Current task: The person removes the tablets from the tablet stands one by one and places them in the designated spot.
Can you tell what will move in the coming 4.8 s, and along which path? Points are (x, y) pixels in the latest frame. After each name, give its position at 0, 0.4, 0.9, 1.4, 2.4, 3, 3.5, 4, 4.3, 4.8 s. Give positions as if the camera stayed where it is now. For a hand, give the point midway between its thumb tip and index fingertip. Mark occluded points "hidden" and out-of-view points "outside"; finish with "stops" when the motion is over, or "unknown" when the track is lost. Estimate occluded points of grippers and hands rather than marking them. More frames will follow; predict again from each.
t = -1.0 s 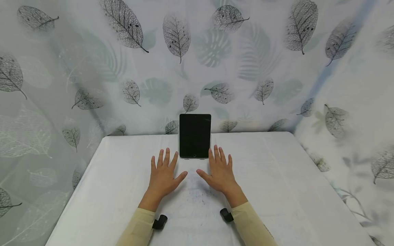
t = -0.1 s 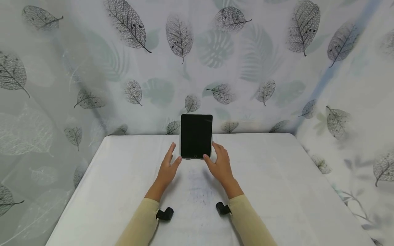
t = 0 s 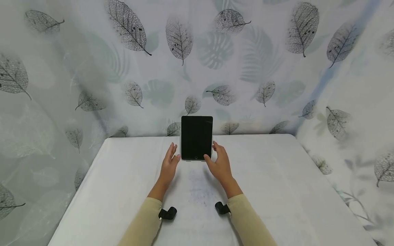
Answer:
black tablet: (197, 138) (197, 138) (197, 138) (197, 138) (196, 138) (196, 137) (201, 133) (217, 127) (227, 131) (233, 143)
left hand: (178, 149) (181, 150) (185, 153) (186, 154) (185, 154) (186, 153) (189, 149) (206, 143) (216, 147) (223, 157)
right hand: (210, 148) (211, 148) (211, 152) (210, 153) (211, 154) (212, 153) (217, 149) (233, 143) (244, 146) (251, 154)

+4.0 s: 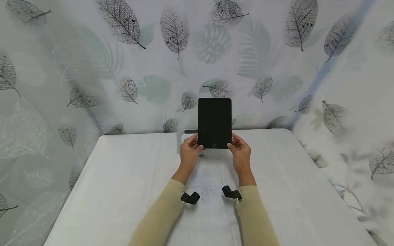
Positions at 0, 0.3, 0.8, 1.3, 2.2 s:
black tablet: (215, 123) (225, 127) (231, 139) (231, 145) (231, 146)
left hand: (203, 140) (214, 143) (221, 153) (221, 157) (221, 156)
right hand: (231, 139) (242, 142) (249, 150) (250, 153) (252, 154)

